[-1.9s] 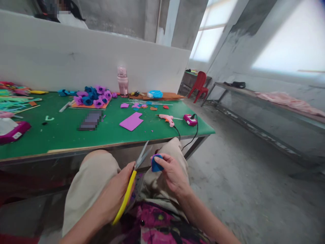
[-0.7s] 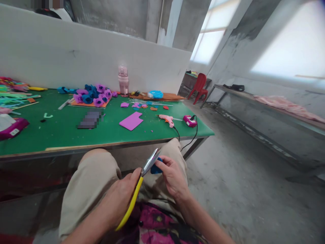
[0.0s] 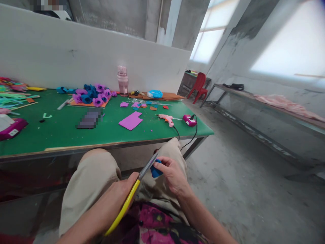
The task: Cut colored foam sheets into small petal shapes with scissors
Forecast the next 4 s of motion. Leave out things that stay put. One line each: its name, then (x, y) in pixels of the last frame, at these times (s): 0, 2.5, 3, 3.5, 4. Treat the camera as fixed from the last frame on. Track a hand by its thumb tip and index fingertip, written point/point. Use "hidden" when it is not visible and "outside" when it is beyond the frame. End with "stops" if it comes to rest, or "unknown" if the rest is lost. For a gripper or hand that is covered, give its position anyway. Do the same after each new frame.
scissors with yellow and red handles: (139, 180) hidden hidden (128, 175) (134, 164)
blue foam petal: (156, 170) (155, 181) (155, 183) (152, 178) (148, 179)
right hand: (153, 162)/(153, 163) (150, 177)/(149, 175) (150, 178)/(148, 177) (148, 173)/(150, 174) (145, 168)/(145, 174)

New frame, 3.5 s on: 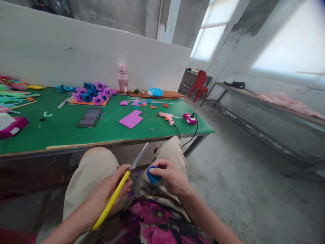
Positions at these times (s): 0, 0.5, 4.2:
scissors with yellow and red handles: (129, 172) (135, 162) (123, 161)
blue foam petal: (153, 176) (149, 177) (154, 167)
left hand: (132, 181)/(134, 169) (147, 174)/(143, 161) (132, 173)/(132, 162)
right hand: (149, 170)/(151, 171) (146, 166)/(146, 171) (153, 160)/(153, 161)

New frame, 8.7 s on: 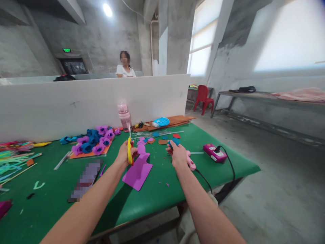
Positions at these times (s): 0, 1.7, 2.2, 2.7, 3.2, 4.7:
scissors with yellow and red handles: (130, 144) (122, 162) stops
blue foam petal: (173, 143) (169, 146) (173, 147) (171, 144) (178, 142) (149, 186)
purple foam sheet: (138, 172) (138, 172) (138, 172) (138, 172) (138, 172) (134, 204)
small purple foam petal: (142, 149) (151, 145) (155, 138) (163, 143) (153, 142) (154, 148)
left hand: (137, 140)/(136, 140) (153, 142)/(151, 139) (155, 137)/(154, 135) (160, 139)/(157, 139) (151, 138)/(150, 138) (144, 189)/(140, 174)
right hand: (168, 138)/(168, 142) (165, 147)/(167, 147) (169, 144)/(172, 146) (164, 146)/(165, 146) (175, 141)/(173, 142) (148, 182)/(146, 185)

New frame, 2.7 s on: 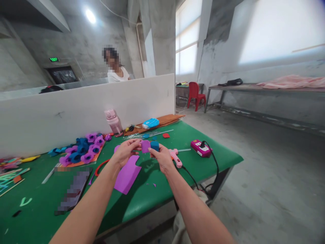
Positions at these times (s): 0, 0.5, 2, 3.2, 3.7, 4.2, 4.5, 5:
blue foam petal: (155, 146) (163, 143) (136, 189) (138, 185) (138, 185) (135, 191) (147, 234) (149, 234)
purple foam sheet: (127, 175) (127, 175) (119, 209) (118, 206) (123, 206) (136, 181) (143, 204) (143, 204)
left hand: (143, 142)/(142, 142) (139, 141)/(138, 141) (129, 193)/(126, 179) (131, 186)/(135, 178) (129, 184)/(127, 183) (132, 173)/(138, 174) (128, 224)/outside (150, 243)/outside
right hand: (148, 149)/(150, 149) (159, 142)/(159, 143) (135, 186)/(132, 188) (139, 180)/(137, 177) (140, 182)/(139, 179) (138, 195)/(138, 194) outside/(148, 237) (152, 230)/(152, 236)

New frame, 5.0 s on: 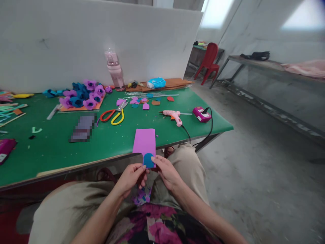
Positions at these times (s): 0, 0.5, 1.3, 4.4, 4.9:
blue foam petal: (149, 161) (152, 161) (156, 162) (155, 170) (155, 171)
purple foam sheet: (145, 144) (146, 143) (149, 143) (141, 152) (141, 152)
left hand: (149, 165)/(148, 173) (142, 159)/(141, 167) (118, 121)/(116, 112) unknown
right hand: (151, 158)/(150, 162) (150, 157)/(149, 160) (154, 158)/(152, 159) (151, 167)/(149, 168) (151, 168)/(149, 169)

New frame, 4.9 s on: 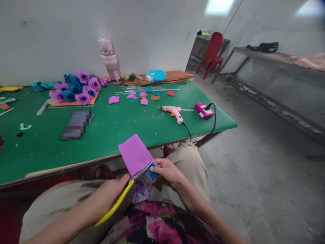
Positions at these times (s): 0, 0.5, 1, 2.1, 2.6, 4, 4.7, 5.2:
scissors with yellow and red handles: hidden hidden (125, 155) (105, 113) (114, 118) (129, 124) stops
blue foam petal: (152, 172) (152, 174) (152, 169) (131, 117) (127, 118) (149, 104) (144, 107) (144, 108)
purple foam sheet: (136, 155) (134, 155) (103, 107) stops
small purple foam square: hidden hidden (150, 167) (129, 117) (125, 116) (146, 103) (141, 105) (141, 105)
right hand: (148, 169)/(146, 169) (147, 170)/(147, 172) (149, 166)/(147, 168) (130, 113)/(131, 113) (124, 114)/(124, 114) (145, 102)/(148, 101) (141, 105)/(143, 103) (140, 105)/(142, 104)

